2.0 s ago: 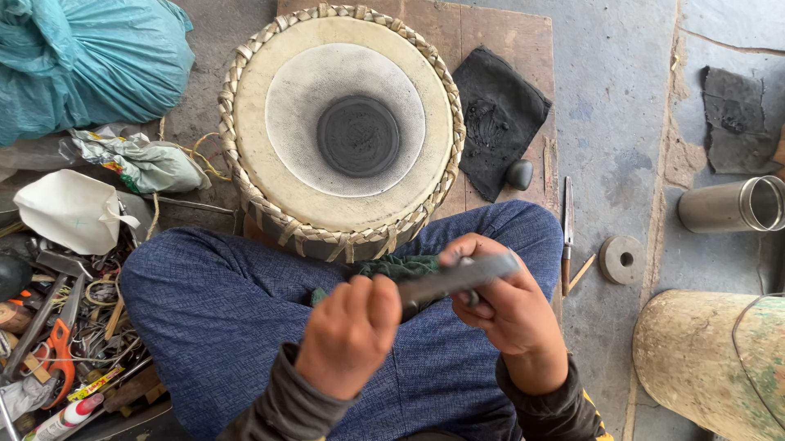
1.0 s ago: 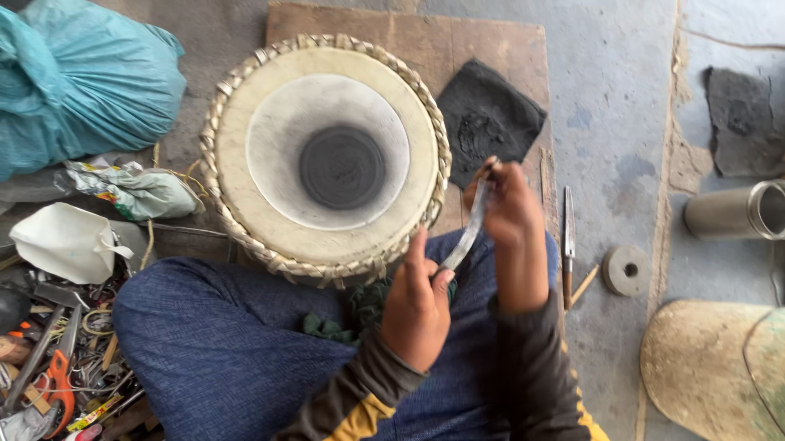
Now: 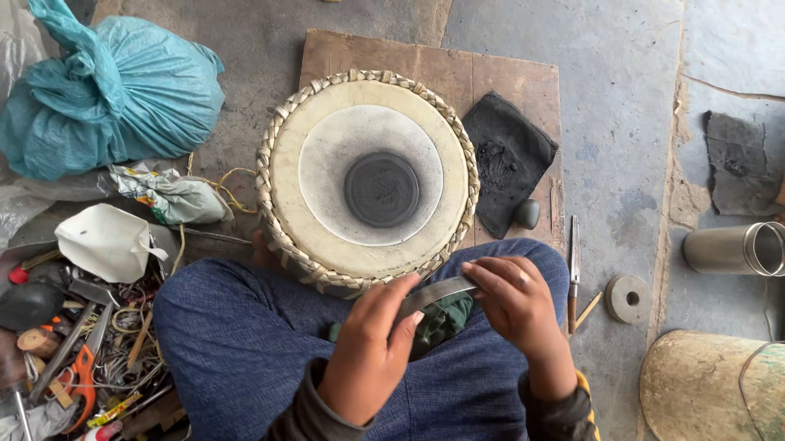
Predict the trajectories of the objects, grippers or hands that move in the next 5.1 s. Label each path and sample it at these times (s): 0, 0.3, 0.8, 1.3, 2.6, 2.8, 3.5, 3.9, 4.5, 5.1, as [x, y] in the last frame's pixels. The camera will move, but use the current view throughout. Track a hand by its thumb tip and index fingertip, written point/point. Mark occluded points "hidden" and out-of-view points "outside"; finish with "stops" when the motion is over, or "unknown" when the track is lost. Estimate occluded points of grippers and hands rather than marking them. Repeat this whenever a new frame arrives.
curved metal scraper strip: [439, 288] [434, 256] [419, 165] [417, 147] [418, 152] [418, 153] [429, 217] [416, 128] [406, 137] [415, 155]
left hand: [417, 315]/[413, 272] [394, 273]/[397, 249] [340, 193]/[347, 166] [331, 176]/[338, 150] [340, 212]/[346, 188] [344, 175]/[347, 156] [354, 244]/[359, 220] [342, 155]/[346, 135] [333, 175]/[332, 156] [341, 199]/[341, 176]
right hand: [476, 290]/[470, 266] [489, 255]/[482, 244] [506, 212]/[498, 192] [484, 204]/[480, 177] [495, 228]/[485, 204] [485, 204]/[476, 188] [495, 259]/[484, 241] [491, 183]/[478, 163] [478, 178]/[463, 159] [490, 192]/[469, 174]

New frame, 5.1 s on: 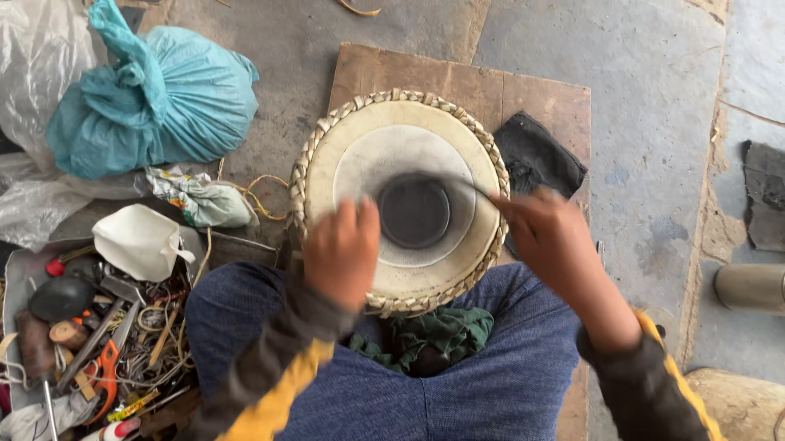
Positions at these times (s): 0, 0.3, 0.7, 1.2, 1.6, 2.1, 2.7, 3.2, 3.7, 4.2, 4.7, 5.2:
curved metal scraper strip: [439, 176] [450, 233] [457, 250] [457, 234] [444, 160] [464, 192] [477, 130] [481, 142] [418, 117] [361, 101] [368, 91] [372, 83]
left hand: [365, 216]/[365, 195] [368, 270]/[373, 243] [380, 276]/[384, 256] [379, 264]/[383, 242] [372, 189]/[376, 171] [367, 231]/[377, 209] [405, 254]/[399, 245] [410, 257]/[408, 245] [381, 241]/[374, 232] [354, 218]/[343, 213] [358, 199]/[350, 195] [358, 195]/[350, 192]
right hand: [513, 215]/[492, 197] [533, 271]/[515, 245] [533, 292]/[514, 269] [526, 275]/[512, 257] [519, 209]/[505, 189] [562, 237]/[563, 214] [447, 265]/[455, 218] [447, 255]/[446, 210] [551, 179]/[549, 158] [526, 210]/[513, 179] [547, 187]/[547, 168] [411, 263]/[422, 200]

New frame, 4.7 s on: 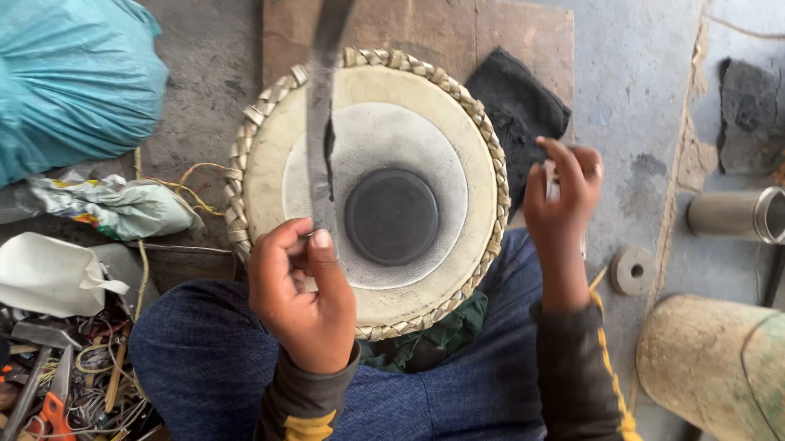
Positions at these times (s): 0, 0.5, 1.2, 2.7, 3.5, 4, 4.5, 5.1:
curved metal scraper strip: [320, 86] [324, 76] [288, 96] [303, 97] [437, 179] [430, 170] [448, 261] [455, 275]
left hand: [323, 232]/[312, 226] [323, 230]/[312, 223] [310, 232]/[298, 224] [314, 238]/[304, 229] [330, 225]/[336, 203] [331, 216]/[337, 191] [353, 311]/[359, 279] [353, 315]/[361, 288]
right hand: [539, 173]/[539, 151] [396, 299]/[402, 216] [385, 319]/[401, 226] [428, 318]/[419, 251] [520, 211]/[566, 170] [506, 205]/[513, 160] [520, 295]/[528, 243] [524, 300]/[550, 226]

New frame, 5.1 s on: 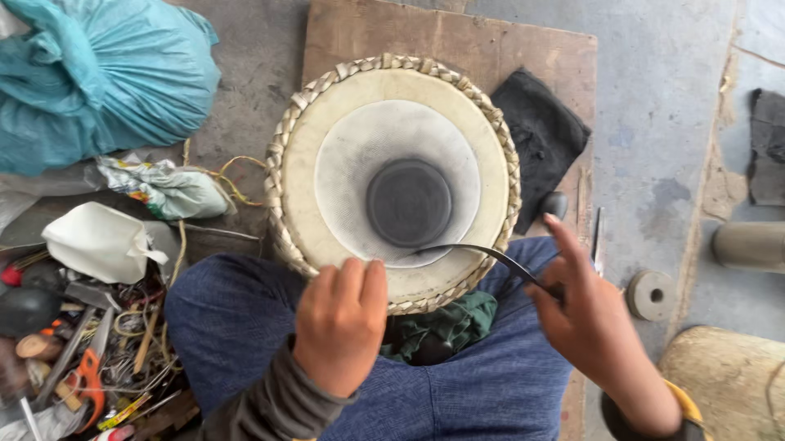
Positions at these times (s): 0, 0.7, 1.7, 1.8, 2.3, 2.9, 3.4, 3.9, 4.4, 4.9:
curved metal scraper strip: [466, 246] [464, 206] [473, 233] [473, 240] [479, 253] [489, 261] [515, 188] [553, 245] [474, 146] [479, 150]
left hand: [368, 276]/[377, 249] [364, 246]/[365, 234] [368, 270]/[370, 247] [372, 280]/[373, 262] [378, 282]/[381, 262] [382, 305]/[387, 291] [441, 319]/[433, 314] [472, 343]/[470, 343] [409, 265]/[405, 260] [432, 258]/[431, 249]
right hand: [534, 281]/[561, 205] [539, 245]/[573, 177] [530, 271]/[552, 196] [544, 276]/[572, 205] [538, 296]/[568, 217] [562, 291]/[618, 228] [459, 316]/[450, 301] [528, 276]/[527, 282] [524, 167]/[529, 161] [536, 176]/[533, 155]

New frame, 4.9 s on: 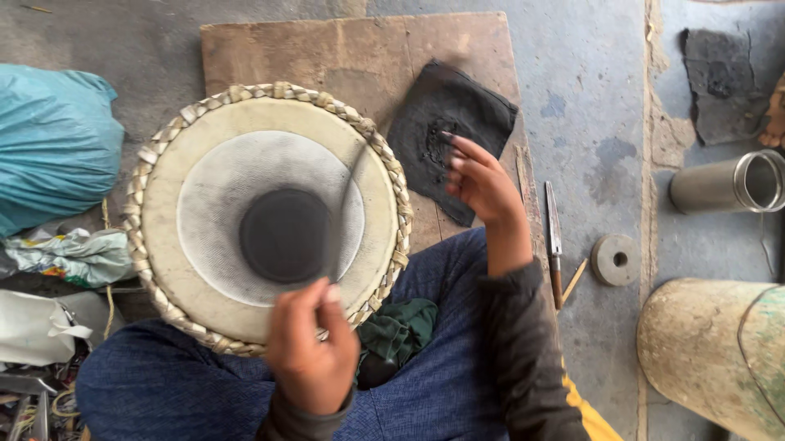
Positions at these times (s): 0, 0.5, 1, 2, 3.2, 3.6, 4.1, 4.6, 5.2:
curved metal scraper strip: [356, 165] [502, 129] [548, 232] [524, 407] [436, 242] [549, 327] [498, 277] [495, 269] [552, 299]
dark green rag: [392, 333] [392, 333] [392, 333] [392, 333] [415, 341] [370, 343] stops
left hand: [331, 288]/[324, 280] [420, 246]/[422, 231] [432, 292]/[435, 284] [413, 289]/[395, 282] [401, 343]/[429, 344] [411, 366]/[414, 335] [409, 336]/[395, 351] [380, 307]/[377, 315] [402, 313]/[401, 324]
right hand: [460, 164]/[455, 142] [465, 163]/[478, 135] [486, 271]/[462, 237] [423, 439]/[424, 297] [502, 346]/[449, 299] [465, 364]/[464, 300] [454, 343]/[449, 280] [440, 419]/[403, 296] outside/[428, 320]

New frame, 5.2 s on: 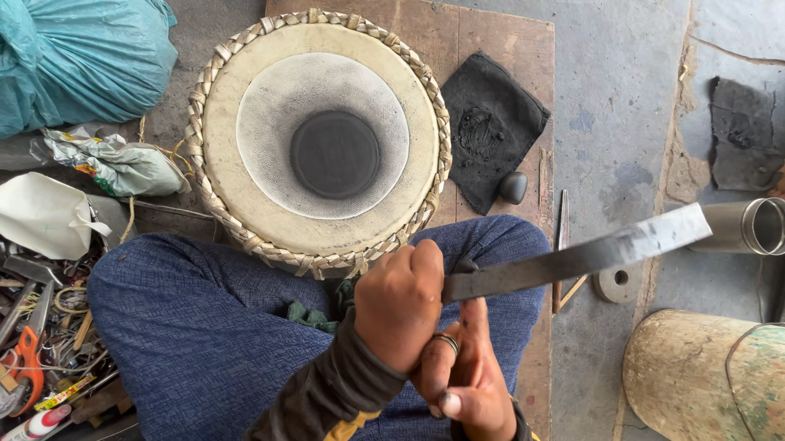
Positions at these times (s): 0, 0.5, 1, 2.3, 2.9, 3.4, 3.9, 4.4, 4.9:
curved metal scraper strip: [577, 260] [519, 238] [551, 202] [442, 219] [497, 230] [492, 130] hidden hidden hidden
tabla drum: [320, 138] [320, 138] [320, 138] [320, 138] [320, 138] [320, 138] [320, 138] [387, 135] [392, 134]
black cloth with paste: [491, 127] [491, 127] [491, 127] [490, 116] [478, 131] [502, 152] stops
left hand: [428, 260]/[427, 267] [431, 268]/[427, 276] [452, 270]/[452, 266] [358, 320]/[363, 311] [423, 309]/[433, 313] [493, 179]/[468, 158] [301, 207]/[257, 141] [435, 119]/[418, 39] [424, 155]/[409, 76]
right hand: [448, 395]/[452, 269] [467, 290]/[462, 254] [487, 256]/[471, 249] [506, 101]/[532, 75] [502, 153]/[505, 143] [546, 211]/[549, 207] [471, 217]/[492, 174] [469, 197]/[482, 134] [527, 171]/[536, 118]

